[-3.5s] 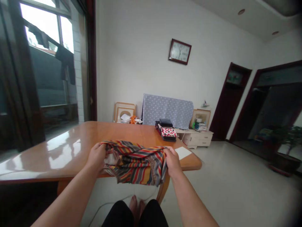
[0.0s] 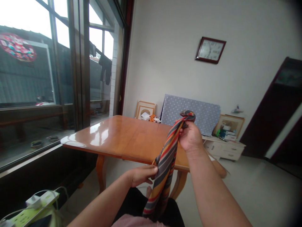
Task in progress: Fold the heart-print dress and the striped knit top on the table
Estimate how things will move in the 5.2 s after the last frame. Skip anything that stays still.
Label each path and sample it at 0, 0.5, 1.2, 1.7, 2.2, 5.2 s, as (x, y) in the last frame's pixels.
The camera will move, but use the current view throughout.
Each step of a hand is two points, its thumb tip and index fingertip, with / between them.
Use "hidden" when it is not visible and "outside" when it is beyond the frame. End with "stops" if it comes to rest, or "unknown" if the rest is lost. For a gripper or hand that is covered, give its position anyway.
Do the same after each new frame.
multicolored striped knit top: (166, 165) (169, 166) (168, 170) (156, 168) (158, 171) (150, 120)

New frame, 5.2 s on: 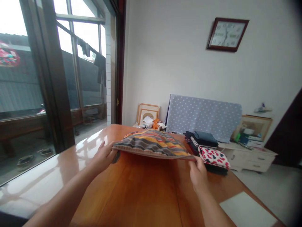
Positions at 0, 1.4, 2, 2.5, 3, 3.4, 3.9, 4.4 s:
multicolored striped knit top: (152, 144) (144, 169) (145, 176) stops
left hand: (119, 149)/(123, 146) (108, 207)/(116, 198) (113, 211)/(111, 214) (120, 207)/(118, 204) (125, 203)/(123, 203) stops
right hand: (189, 163)/(190, 161) (194, 213)/(187, 198) (205, 222)/(203, 226) (184, 208)/(188, 216) (176, 195)/(180, 204) (170, 197)/(174, 205) (171, 197)/(174, 204) (173, 203)/(176, 208)

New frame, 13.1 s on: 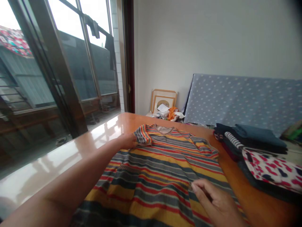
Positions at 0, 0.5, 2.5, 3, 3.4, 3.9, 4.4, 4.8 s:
multicolored striped knit top: (158, 173) (162, 185) (159, 173) (159, 175) (160, 177) (159, 181) (158, 182) (157, 182)
left hand: (136, 145)/(135, 144) (169, 165)/(165, 161) (172, 181)/(169, 170) stops
right hand: (195, 189)/(193, 193) (213, 177)/(208, 183) (204, 143)/(209, 145) unknown

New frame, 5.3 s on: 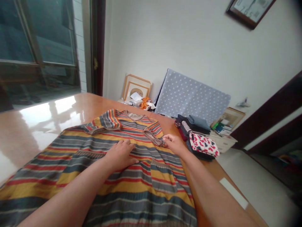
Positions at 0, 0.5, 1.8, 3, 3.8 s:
multicolored striped knit top: (120, 167) (120, 167) (126, 163) (126, 160) (121, 168)
right hand: (164, 140)/(163, 141) (177, 185)/(178, 187) (187, 210)/(184, 209) (183, 209)/(179, 202) (185, 225)/(183, 226)

